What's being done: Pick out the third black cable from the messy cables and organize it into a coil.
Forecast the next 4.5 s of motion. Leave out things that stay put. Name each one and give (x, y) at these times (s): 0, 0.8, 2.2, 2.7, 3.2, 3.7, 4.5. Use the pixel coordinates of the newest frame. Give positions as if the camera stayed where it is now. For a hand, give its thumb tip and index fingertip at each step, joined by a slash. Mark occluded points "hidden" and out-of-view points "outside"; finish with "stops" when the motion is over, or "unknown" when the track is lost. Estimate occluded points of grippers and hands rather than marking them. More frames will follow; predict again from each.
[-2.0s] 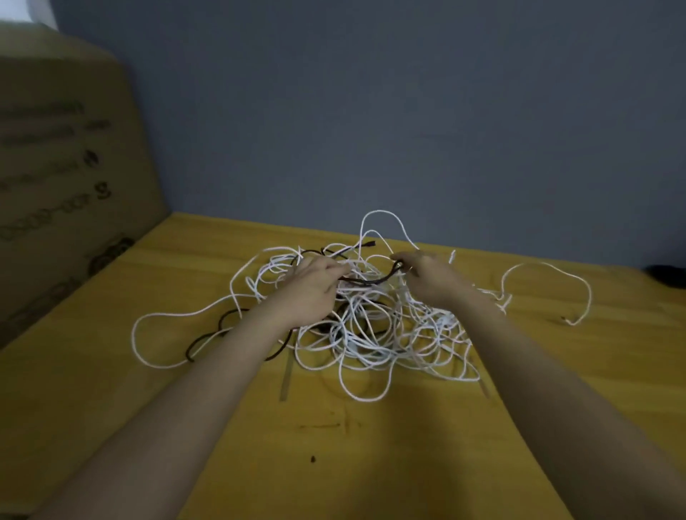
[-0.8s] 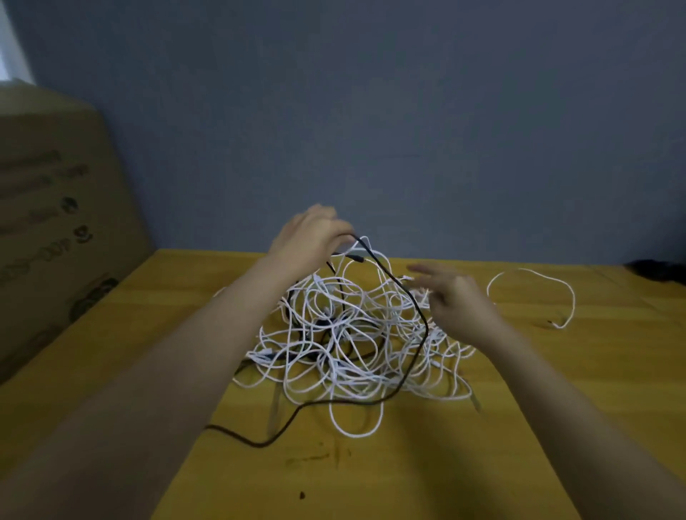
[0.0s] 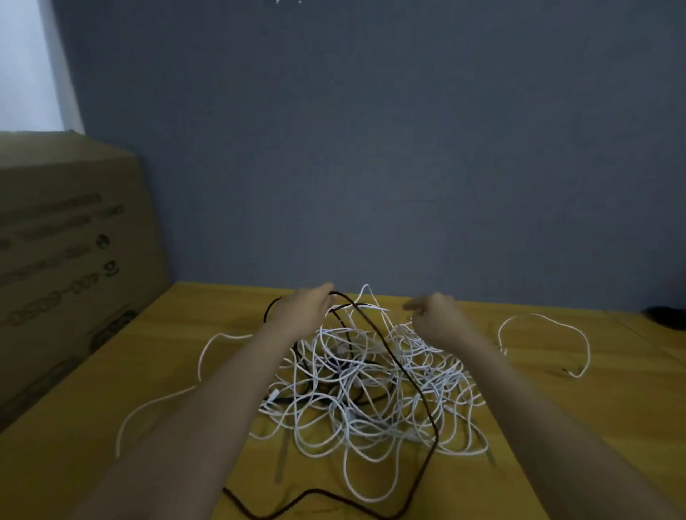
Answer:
black cable: (375, 332) (348, 338) (321, 339) (329, 346) (310, 296) (347, 248) (359, 303)
left hand: (334, 295)/(325, 304) (343, 282)/(344, 291) (338, 305)/(356, 292) (357, 309)/(355, 311) (342, 208)/(345, 214) (316, 117)/(328, 125) (387, 227)/(392, 231)
right hand: (416, 311)/(404, 313) (372, 291)/(373, 289) (356, 318)/(366, 305) (355, 321)/(350, 309) (387, 280)/(364, 259) (383, 184)/(374, 190) (383, 275)/(379, 279)

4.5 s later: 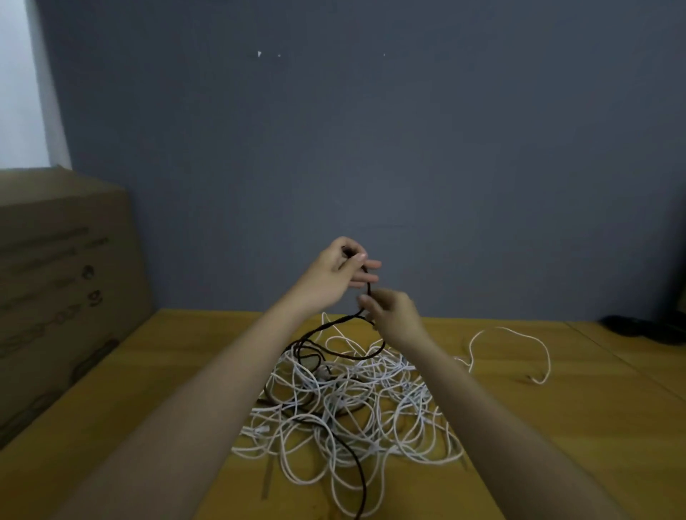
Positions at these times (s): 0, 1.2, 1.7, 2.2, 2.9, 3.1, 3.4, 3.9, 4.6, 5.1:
black cable: (338, 322) (410, 260) (400, 230) (428, 293) (426, 291) (433, 286) (433, 316) (423, 306) (425, 279) (388, 280)
left hand: (360, 253)/(364, 257) (370, 221)/(367, 243) (389, 224)/(338, 169) (384, 244)/(388, 263) (412, 304)/(407, 322) (434, 320)/(434, 324) (399, 323)/(397, 309) (407, 302)/(414, 316) (406, 288)/(427, 292) (395, 270)/(409, 277)
right hand: (359, 296)/(356, 299) (444, 229)/(436, 236) (403, 229)/(402, 231) (413, 285)/(418, 270) (424, 276)/(423, 275) (428, 287)/(423, 291) (437, 297)/(427, 299) (429, 287)/(420, 292) (429, 291)/(431, 260) (415, 284)/(410, 276)

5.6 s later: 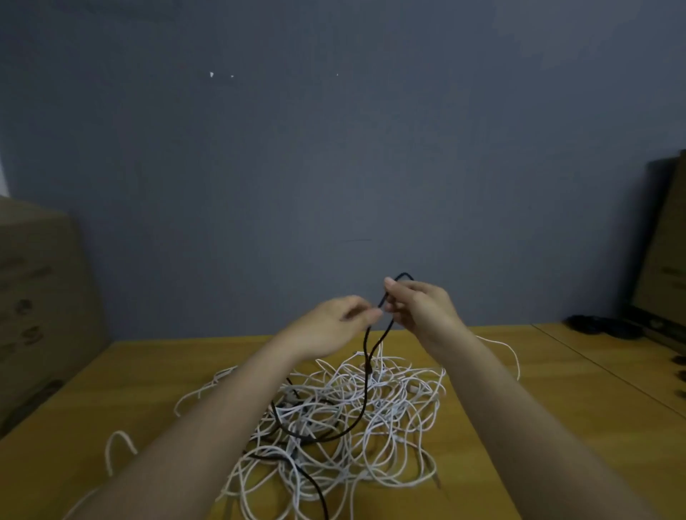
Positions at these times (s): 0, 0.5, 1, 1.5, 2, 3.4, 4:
black cable: (375, 338) (419, 246) (376, 242) (335, 330) (371, 301) (301, 394) (388, 326)
left hand: (376, 307)/(372, 314) (379, 222)/(396, 237) (349, 176)/(366, 202) (336, 282)/(334, 289) (338, 310)/(325, 341) (300, 312)/(306, 324) (402, 331)/(371, 338)
right hand: (384, 280)/(384, 293) (394, 259)/(399, 249) (369, 266)/(365, 285) (381, 359)/(365, 340) (416, 269)/(414, 270) (340, 432)/(321, 412) (397, 319)/(411, 342)

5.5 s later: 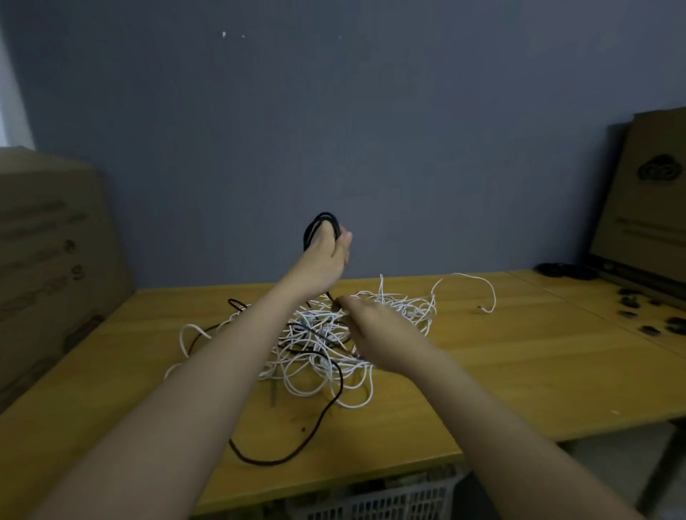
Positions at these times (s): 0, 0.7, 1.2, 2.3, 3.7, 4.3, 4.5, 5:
black cable: (324, 231) (331, 206) (375, 152) (321, 225) (273, 228) (269, 218) (278, 230) (354, 216)
tangle of white cables: (327, 341) (327, 341) (371, 307) (338, 327) (338, 327) (332, 271) (333, 280) (348, 267)
left hand: (346, 231)/(339, 247) (309, 185)/(307, 208) (370, 155)/(355, 174) (344, 246)/(323, 242) (286, 223)/(271, 237) (279, 213)/(267, 233) (288, 225)/(276, 246) (353, 215)/(339, 238)
right hand: (346, 314)/(331, 298) (341, 243)/(338, 254) (402, 110)/(398, 119) (341, 295)/(336, 289) (319, 268)/(314, 284) (329, 203)/(327, 211) (349, 245)/(351, 257) (396, 181)/(390, 180)

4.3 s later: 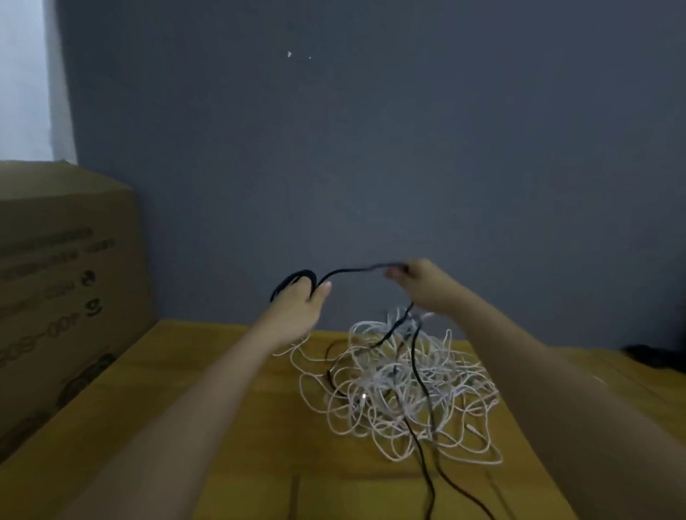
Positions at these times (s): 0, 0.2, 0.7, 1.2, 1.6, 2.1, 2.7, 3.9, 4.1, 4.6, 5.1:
black cable: (316, 281) (325, 297) (429, 298) (382, 318) (372, 288) (421, 341) (353, 313) (376, 279) (397, 271) (392, 291) (402, 315)
tangle of white cables: (397, 386) (396, 396) (442, 426) stops
left hand: (330, 279)/(312, 304) (340, 296)/(320, 320) (433, 305)/(410, 336) (403, 299)/(398, 315) (383, 277)/(383, 292) (447, 341)/(430, 369) (382, 324)/(373, 326) (387, 268)/(385, 297) (419, 267)/(407, 297) (412, 287)/(397, 317) (437, 321)/(404, 339)
right hand: (393, 268)/(387, 275) (412, 325)/(412, 340) (488, 253)/(479, 250) (380, 379)/(387, 369) (402, 360)/(396, 353) (458, 309)/(454, 326) (383, 383)/(385, 380) (489, 352)/(486, 372) (472, 333)/(460, 317) (464, 328)/(456, 326) (478, 281)/(471, 276)

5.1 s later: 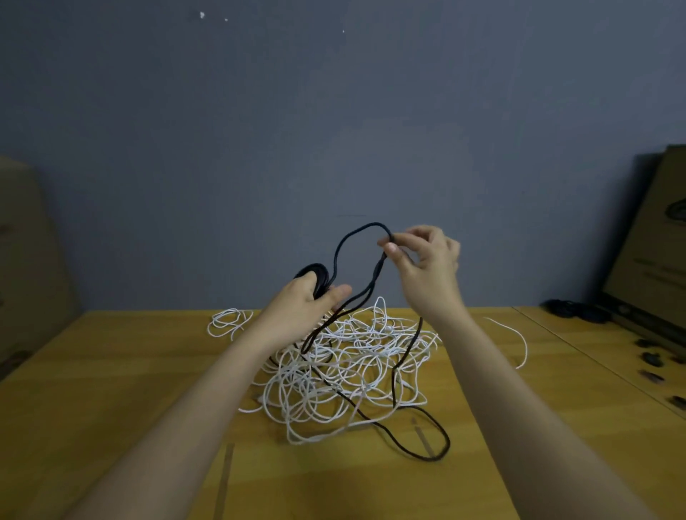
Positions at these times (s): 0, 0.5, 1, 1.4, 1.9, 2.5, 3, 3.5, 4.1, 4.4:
black cable: (319, 279) (326, 277) (282, 247) (236, 226) (297, 240) (331, 283) (297, 255) (343, 282) (278, 243) (299, 240)
left hand: (350, 282)/(323, 302) (364, 299)/(351, 295) (300, 241)/(308, 262) (253, 214)/(264, 234) (315, 232)/(321, 252) (330, 240)/(317, 288) (327, 268)/(309, 274) (361, 293)/(348, 311) (293, 232)/(306, 247) (313, 226)/(326, 246)
right hand: (387, 242)/(383, 238) (386, 262)/(390, 274) (401, 301)/(397, 302) (449, 337)/(441, 335) (379, 313)/(358, 329) (399, 247)/(388, 246) (332, 325)/(331, 322) (386, 317)/(387, 313) (425, 307)/(414, 302) (426, 287)/(421, 301)

